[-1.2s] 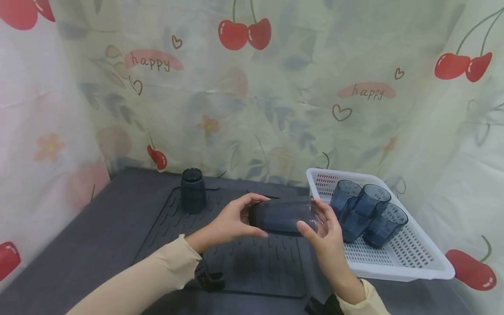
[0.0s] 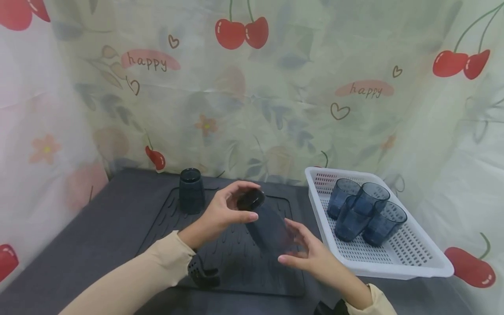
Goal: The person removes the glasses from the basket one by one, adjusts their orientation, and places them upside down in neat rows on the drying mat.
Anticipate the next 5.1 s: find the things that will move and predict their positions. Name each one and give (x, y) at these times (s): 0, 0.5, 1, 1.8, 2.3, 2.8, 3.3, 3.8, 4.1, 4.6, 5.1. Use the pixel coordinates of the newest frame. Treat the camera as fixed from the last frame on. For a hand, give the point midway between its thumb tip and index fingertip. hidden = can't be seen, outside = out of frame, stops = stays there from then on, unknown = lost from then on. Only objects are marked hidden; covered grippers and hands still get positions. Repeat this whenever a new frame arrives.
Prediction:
dark blue translucent glass: (266, 220) (251, 211) (246, 204) (240, 186) (241, 180) (239, 183) (237, 190) (237, 193) stops
left hand: (259, 198) (250, 189) (248, 185) (247, 168) (248, 163) (247, 167) (245, 174) (244, 176) stops
right hand: (281, 234) (278, 256) (279, 267) (279, 271) stops

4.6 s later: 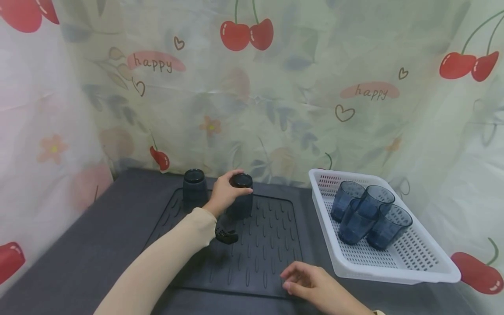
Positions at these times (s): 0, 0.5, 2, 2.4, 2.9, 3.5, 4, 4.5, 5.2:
right hand: (282, 276) (280, 276) (292, 248) (310, 226) (354, 195) (390, 181) (399, 183) (397, 190) (392, 198)

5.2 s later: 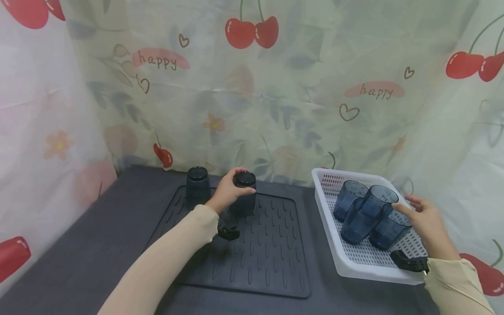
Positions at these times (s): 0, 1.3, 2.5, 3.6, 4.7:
dark blue translucent glass: (391, 228) (390, 229) (390, 229) (396, 237) (407, 232)
right hand: (396, 198) (388, 204) (387, 210) (391, 219) (404, 212)

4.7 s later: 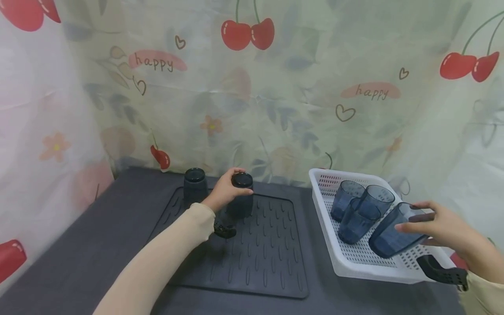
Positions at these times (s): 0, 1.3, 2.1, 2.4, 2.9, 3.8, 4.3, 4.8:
dark blue translucent glass: (399, 231) (390, 213) (363, 202) (349, 202) (328, 205) (296, 211) (286, 215) (285, 215)
left hand: (249, 180) (249, 175) (246, 169) (245, 174) (252, 184) (267, 203) (272, 211) (271, 212)
right hand: (400, 212) (400, 198) (375, 192) (364, 192) (344, 195) (315, 204) (307, 208) (306, 207)

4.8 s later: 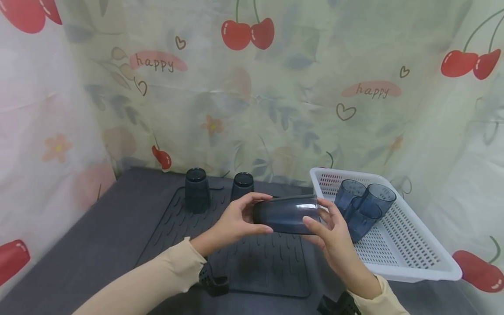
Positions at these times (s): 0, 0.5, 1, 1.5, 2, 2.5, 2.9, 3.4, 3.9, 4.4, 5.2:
dark blue translucent glass: (286, 214) (286, 214) (281, 213) (266, 214) (259, 209) (259, 204) (262, 202) (273, 192) (280, 185) (279, 193) (278, 200)
left hand: (272, 211) (268, 208) (261, 195) (261, 188) (261, 186) (263, 183) (269, 181) (281, 173) (288, 169) (286, 178) (285, 183)
right hand: (307, 206) (307, 206) (294, 215) (282, 233) (273, 263) (265, 285) (260, 291) (258, 294) (258, 296) stops

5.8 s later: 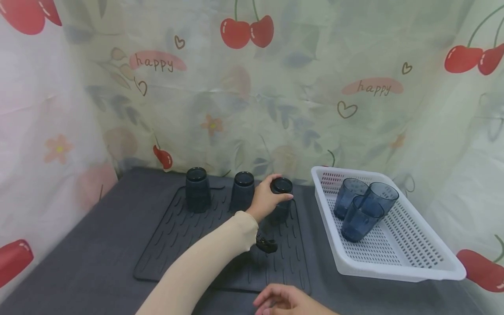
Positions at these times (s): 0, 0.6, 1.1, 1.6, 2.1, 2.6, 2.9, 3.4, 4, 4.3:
right hand: (260, 299) (260, 299) (260, 295) (269, 275) (289, 242) (335, 199) (354, 181) (365, 170) (367, 178) (365, 183)

